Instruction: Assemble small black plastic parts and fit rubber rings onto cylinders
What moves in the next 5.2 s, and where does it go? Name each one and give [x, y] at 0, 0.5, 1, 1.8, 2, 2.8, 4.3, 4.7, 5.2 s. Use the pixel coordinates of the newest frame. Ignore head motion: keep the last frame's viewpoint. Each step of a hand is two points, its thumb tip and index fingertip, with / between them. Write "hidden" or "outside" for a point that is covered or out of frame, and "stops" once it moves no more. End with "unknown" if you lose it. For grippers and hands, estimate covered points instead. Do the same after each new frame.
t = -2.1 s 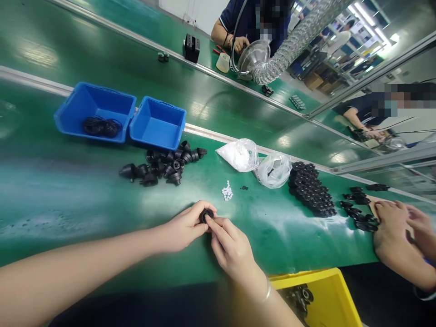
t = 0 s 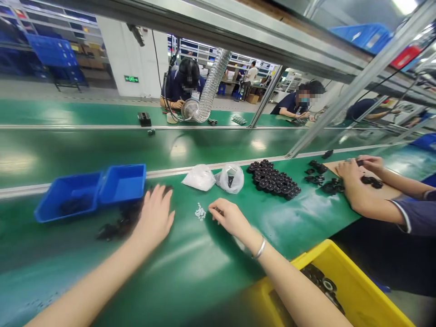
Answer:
black plastic cup-shaped part: hidden [181, 214] [171, 225] [166, 236] [162, 237] [168, 237] [174, 234] [174, 236] [171, 233]
left hand: [173, 208]/[172, 192] [182, 214]/[187, 212] [167, 218]/[176, 216] [172, 230]/[179, 231] [175, 233]/[181, 229] [173, 243]/[179, 230] [180, 238]/[183, 228] [179, 241]/[183, 229] [173, 243]/[181, 228]
right hand: [212, 210]/[210, 212] [201, 202]/[200, 204] [201, 203]/[202, 206] [194, 206]/[197, 212] [189, 210]/[193, 218] [174, 236]/[170, 238] [210, 205]/[209, 205] [184, 229]/[180, 230] [179, 242]/[168, 234]

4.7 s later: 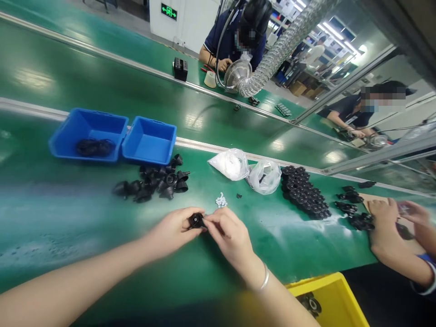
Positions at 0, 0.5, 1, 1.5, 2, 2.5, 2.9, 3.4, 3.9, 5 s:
black plastic cup-shaped part: [196, 221] [193, 217] [192, 216] [193, 216] [196, 207] [190, 200] [189, 201] [196, 216] stops
left hand: [202, 230]/[206, 216] [195, 229]/[204, 214] [192, 227]/[202, 213] [196, 227]/[203, 212] [188, 214]/[204, 199] [190, 206]/[204, 192] [191, 208]/[201, 193] [200, 223]/[206, 209] [197, 219]/[204, 206] [199, 223]/[205, 207]
right hand: [211, 221]/[207, 220] [202, 230]/[192, 219] [200, 233]/[190, 218] [202, 233]/[194, 215] [208, 224]/[201, 210] [203, 224]/[199, 214] [204, 223]/[200, 221] [204, 223]/[199, 219] [201, 231]/[195, 213] [205, 231]/[201, 211]

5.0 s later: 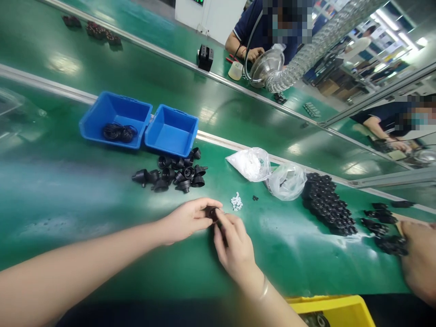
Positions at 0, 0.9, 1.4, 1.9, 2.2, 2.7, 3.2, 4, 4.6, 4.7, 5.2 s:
black plastic cup-shaped part: [211, 213] [311, 251] [354, 267] hidden hidden hidden hidden hidden hidden hidden hidden
left hand: [217, 221]/[223, 206] [219, 231]/[222, 220] unknown
right hand: [220, 230]/[219, 209] [210, 244]/[210, 228] [344, 255]/[344, 258] [367, 251]/[363, 244] [263, 216]/[259, 218] [246, 195]/[244, 197] [246, 195]/[245, 198] [220, 228]/[212, 220] [229, 226]/[221, 221] [256, 214]/[250, 213] [259, 201]/[256, 202]

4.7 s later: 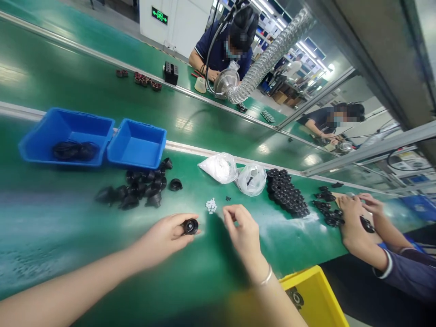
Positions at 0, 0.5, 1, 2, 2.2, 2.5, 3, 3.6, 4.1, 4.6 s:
black plastic cup-shaped part: [190, 226] [191, 227] [191, 227] [188, 225] [188, 224] [188, 224] [189, 230] [196, 235] [316, 231] hidden
left hand: [194, 237]/[200, 219] [195, 238]/[200, 220] [193, 237]/[199, 221] [190, 236]/[198, 222] [190, 235]/[197, 219] [189, 234]/[197, 218] [196, 227]/[202, 224] [200, 241]/[207, 224] [185, 216]/[193, 199] unknown
right hand: [226, 213]/[221, 213] [229, 201]/[227, 202] [229, 201]/[228, 204] [197, 233]/[187, 226] [197, 241]/[187, 223] [194, 241]/[184, 222] [206, 236]/[201, 221] [200, 251]/[198, 232] [308, 229]/[308, 231] [290, 219]/[287, 214]

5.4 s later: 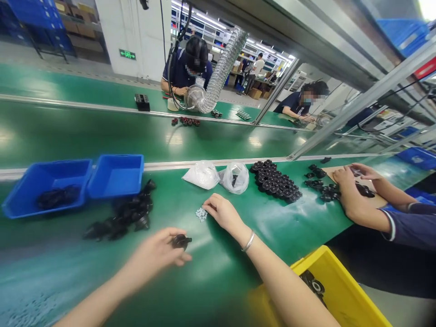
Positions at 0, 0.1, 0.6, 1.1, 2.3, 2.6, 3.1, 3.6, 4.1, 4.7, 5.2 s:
black plastic cup-shaped part: [180, 241] [178, 240] [171, 236] [173, 238] [174, 240] [175, 237] stops
left hand: [188, 245]/[186, 234] [185, 244]/[185, 233] [170, 227]/[180, 230] [174, 238]/[183, 223] [177, 247]/[183, 226] stops
right hand: [205, 206]/[205, 210] [205, 206]/[205, 209] [203, 202]/[203, 207] [186, 230]/[184, 235] [187, 233]/[181, 234] [211, 199]/[209, 197] [210, 197]/[209, 199] [210, 198]/[211, 201] [208, 201]/[211, 204] [177, 235]/[176, 238] [183, 242]/[173, 237]

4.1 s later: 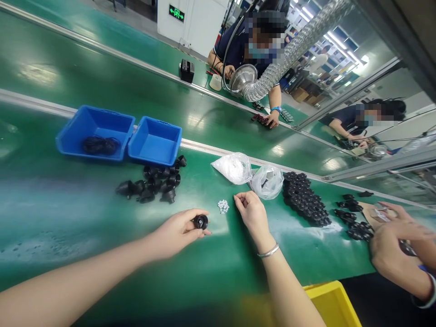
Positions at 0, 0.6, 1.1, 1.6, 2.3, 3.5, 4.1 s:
black plastic cup-shaped part: [200, 222] [198, 222] [198, 220] [198, 220] [197, 220] [273, 228] [337, 248]
left hand: [203, 231]/[210, 216] [204, 231]/[210, 220] [202, 230]/[208, 217] [201, 230]/[207, 215] [202, 233]/[208, 217] [212, 225]/[217, 200] unknown
right hand: [236, 197]/[237, 201] [204, 222]/[202, 224] [207, 230]/[199, 222] [207, 237]/[198, 220] [208, 238]/[198, 221] [270, 236]/[274, 226] [340, 244]/[347, 244]

